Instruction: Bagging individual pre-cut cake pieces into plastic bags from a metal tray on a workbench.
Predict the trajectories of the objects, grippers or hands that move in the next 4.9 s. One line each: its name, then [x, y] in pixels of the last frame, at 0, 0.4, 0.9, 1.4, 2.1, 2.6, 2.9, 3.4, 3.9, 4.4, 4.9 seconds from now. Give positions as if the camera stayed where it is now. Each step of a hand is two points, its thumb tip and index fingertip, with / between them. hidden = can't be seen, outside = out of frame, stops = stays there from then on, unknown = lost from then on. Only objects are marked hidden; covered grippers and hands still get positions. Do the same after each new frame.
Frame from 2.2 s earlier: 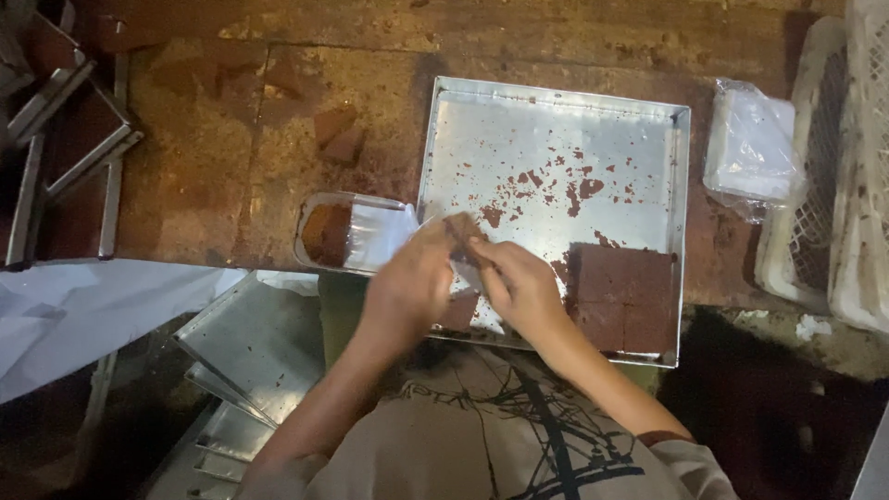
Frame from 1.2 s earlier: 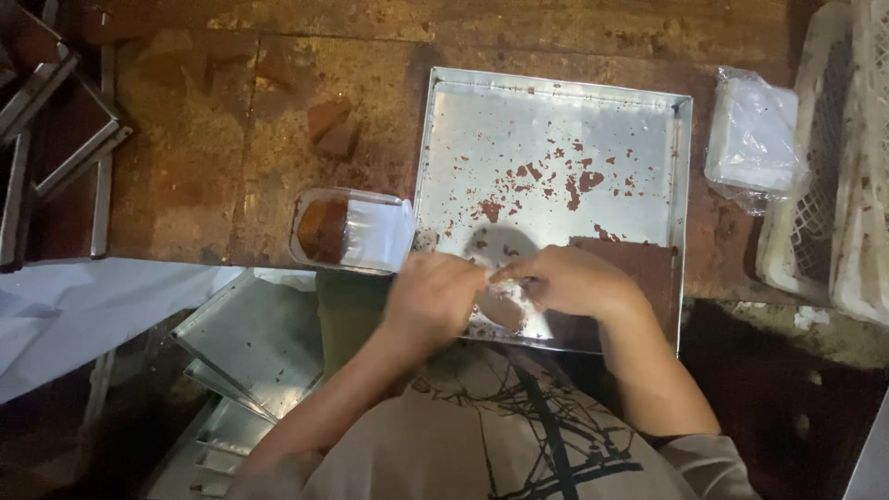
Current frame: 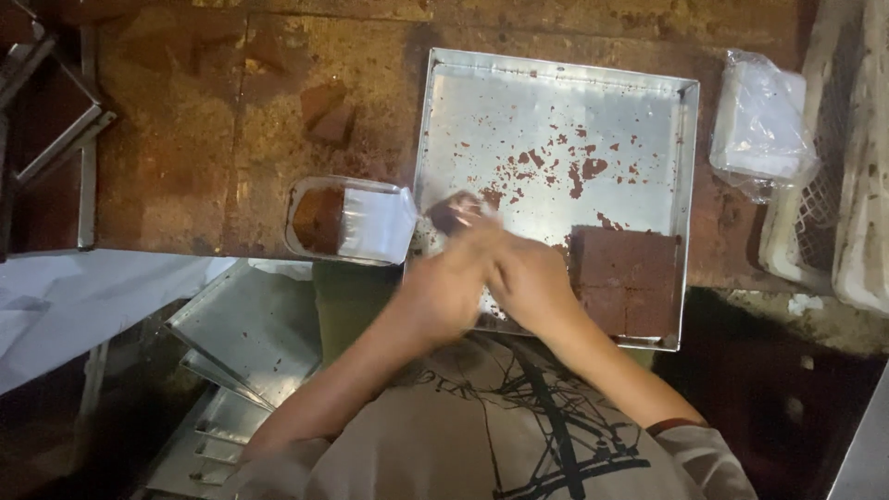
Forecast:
crumb-covered square metal tray: [554, 197] [554, 197] [550, 198] [559, 199] [561, 210] [558, 217] [552, 219] [552, 217] [555, 220] [554, 205] [554, 205]
brown cake wedge: [597, 250] [597, 250] [601, 258] [595, 257] [589, 252] [589, 250] [591, 251] [590, 248] [593, 253] [475, 274] [454, 208]
small clear plastic bag: hidden [393, 217] [398, 222] [420, 252] [419, 246] [420, 245] [420, 245] [424, 242] [406, 246] [456, 265] [458, 205]
left hand: [479, 286]/[506, 243] [407, 247]/[405, 232] [398, 242]/[401, 233] [443, 278]/[441, 279] [441, 272]/[441, 272] [439, 272]/[441, 271] [438, 274]/[439, 268] [438, 272]/[440, 267] [422, 270]/[425, 269] [442, 281]/[445, 272] [476, 268]/[497, 237]
right hand: [491, 268]/[474, 249] [615, 203]/[625, 157] [593, 281]/[594, 249] [587, 288]/[598, 234] [576, 271]/[592, 233] [575, 268]/[592, 242] [581, 263]/[590, 238] [582, 261]/[590, 235] [581, 260]/[595, 237] [467, 287]/[486, 255] [475, 258]/[469, 236]

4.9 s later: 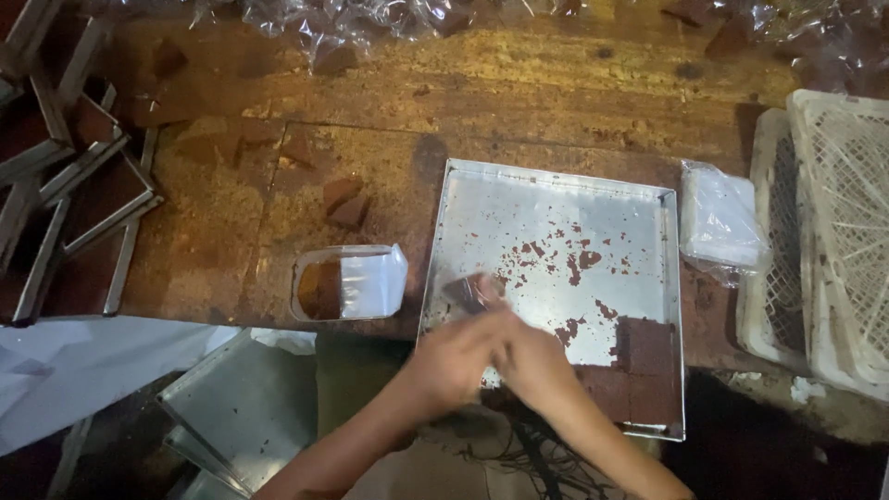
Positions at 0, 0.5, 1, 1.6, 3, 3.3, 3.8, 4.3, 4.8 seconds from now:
brown cake wedge: hidden [521, 397] [538, 318] [500, 311] hidden hidden hidden hidden hidden
brown cake wedge: [646, 342] [646, 342] [646, 342] [646, 342] [597, 325] [588, 316] [517, 281] [519, 347] hidden
brown cake wedge: hidden hidden hidden hidden hidden hidden [547, 389] [526, 351] [510, 321]
small clear plastic bag: hidden [390, 277] [409, 286] [500, 313] hidden hidden hidden hidden hidden
small clear plastic bag: hidden hidden hidden hidden [408, 286] [407, 292] [454, 285] [514, 344] hidden
left hand: [490, 348]/[509, 320] [397, 297]/[393, 294] [416, 304]/[426, 287] [513, 380]/[551, 360] [423, 321]/[413, 307] [411, 303]/[411, 302] [425, 319]/[447, 292] [456, 331]/[477, 311] [402, 303]/[405, 296]
right hand: [488, 338]/[481, 317] [521, 310]/[500, 279] [545, 350]/[537, 315] [524, 337]/[542, 282] [592, 362]/[574, 301] [570, 322]/[597, 292] [553, 302]/[554, 299] [540, 351]/[508, 329] [504, 347]/[506, 306]

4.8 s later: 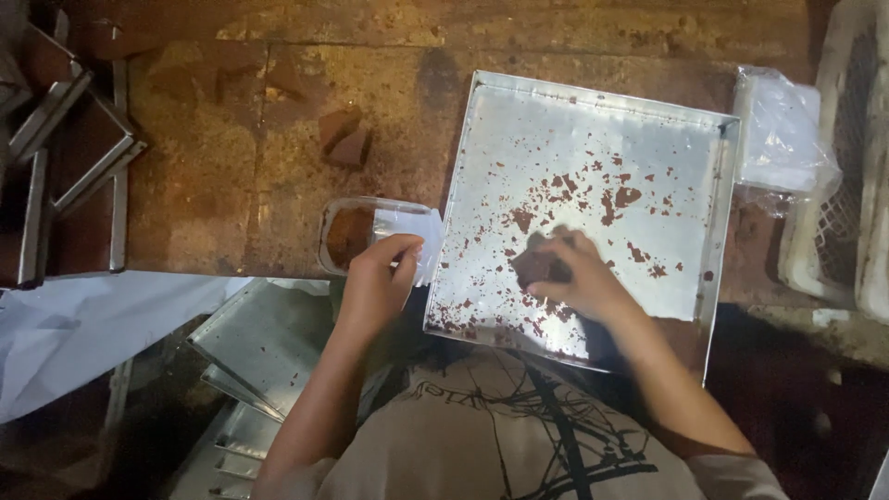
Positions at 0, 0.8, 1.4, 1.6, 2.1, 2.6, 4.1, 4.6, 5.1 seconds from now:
brown cake wedge: [536, 267] [518, 275] hidden hidden hidden hidden hidden hidden hidden
brown cake wedge: hidden [680, 353] [639, 336] [629, 333] [486, 289] [529, 266] hidden hidden hidden
brown cake wedge: hidden hidden hidden hidden hidden [508, 285] [542, 272] [489, 271] hidden
small clear plastic bag: [421, 244] [509, 272] hidden hidden hidden hidden hidden hidden hidden
small clear plastic bag: hidden hidden hidden hidden hidden hidden [422, 239] [487, 268] hidden
left hand: [420, 251]/[423, 243] [527, 330]/[560, 297] [473, 316]/[480, 314] [469, 331]/[472, 326] [476, 331]/[484, 326] [436, 269]/[431, 266] [427, 264]/[437, 247] [507, 302]/[527, 272] [425, 267]/[427, 263]
right hand: [530, 294]/[532, 250] [531, 300]/[521, 302] [605, 312]/[622, 312] [608, 330]/[624, 313] [468, 301]/[480, 264] [525, 273]/[541, 267] [532, 290]/[526, 266] [515, 286]/[500, 284] [488, 295]/[491, 262]

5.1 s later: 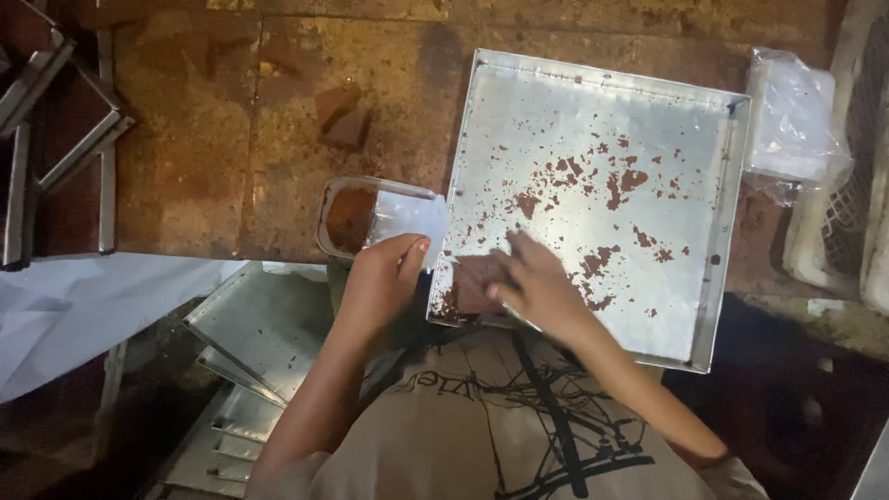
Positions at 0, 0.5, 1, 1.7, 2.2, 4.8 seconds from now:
brown cake wedge: [486, 274] [480, 243] hidden hidden hidden hidden
brown cake wedge: [468, 296] [468, 296] [468, 296] [469, 245] [502, 271] hidden
small clear plastic bag: [426, 236] [466, 231] hidden hidden hidden hidden
small clear plastic bag: hidden hidden [432, 226] [446, 227] [506, 281] hidden
left hand: [428, 252]/[431, 248] [457, 267]/[473, 221] [438, 252]/[435, 229] [428, 255]/[447, 213] [477, 333]/[508, 302] unknown
right hand: [492, 282]/[495, 248] [508, 278]/[490, 235] [549, 237]/[509, 202] [494, 269]/[481, 236] [536, 295]/[505, 264] [539, 314]/[529, 298]

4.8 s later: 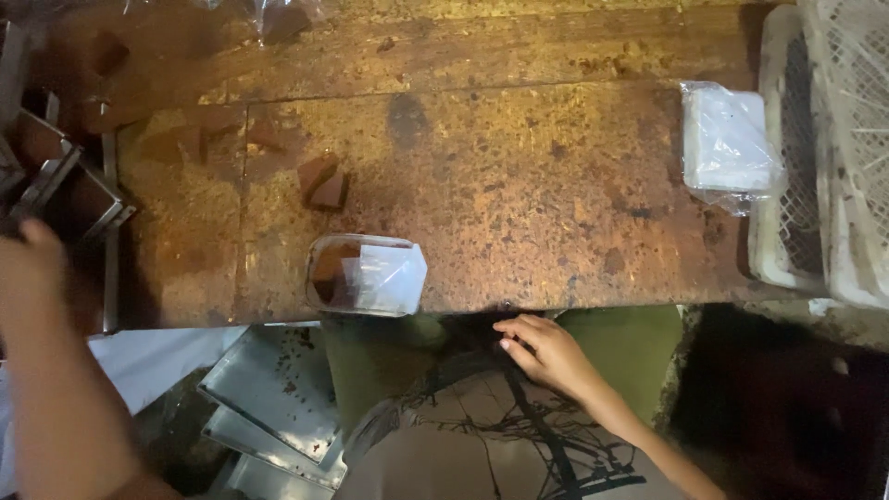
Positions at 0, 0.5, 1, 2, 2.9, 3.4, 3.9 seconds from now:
metal tray full of brown cake: hidden hidden [3, 185] [317, 173] [535, 151] [537, 183] [545, 230]
right hand: [505, 342]/[495, 327] [507, 338]/[499, 325] [502, 339]/[491, 326] [544, 323]/[533, 312] [540, 294]/[544, 269] [517, 318]/[531, 309] [510, 334]/[506, 291]

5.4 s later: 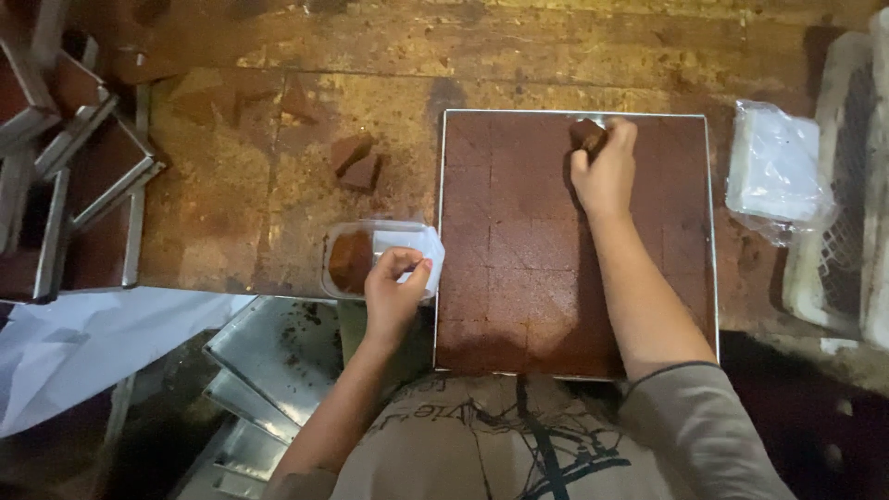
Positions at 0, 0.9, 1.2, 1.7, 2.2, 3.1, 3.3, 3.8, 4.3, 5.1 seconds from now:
brown cake wedge: [590, 136] [514, 290] hidden hidden hidden hidden hidden hidden hidden hidden
brown cake wedge: hidden [580, 143] [579, 145] [579, 149] [461, 239] hidden hidden hidden hidden hidden
brown cake wedge: hidden hidden hidden hidden [594, 186] [588, 180] [588, 208] [590, 231] [584, 227] [581, 228]
small clear plastic bag: [421, 260] [504, 290] hidden hidden hidden hidden hidden hidden hidden hidden
small clear plastic bag: hidden hidden [430, 259] [430, 256] [455, 225] hidden hidden hidden hidden hidden
left hand: [427, 262]/[422, 255] [483, 289]/[489, 266] [441, 279]/[434, 272] [421, 287]/[435, 252] [481, 297]/[505, 257] [430, 289]/[427, 283] [433, 284]/[435, 263] [418, 266]/[422, 244] stops
right hand: [588, 149]/[614, 125] [535, 285]/[500, 267] [574, 146]/[577, 115] [573, 171]/[584, 140] [497, 297]/[483, 279] [580, 188]/[579, 176] [592, 224]/[589, 195] [580, 249]/[616, 220] [580, 243]/[594, 230] [578, 246]/[592, 233]

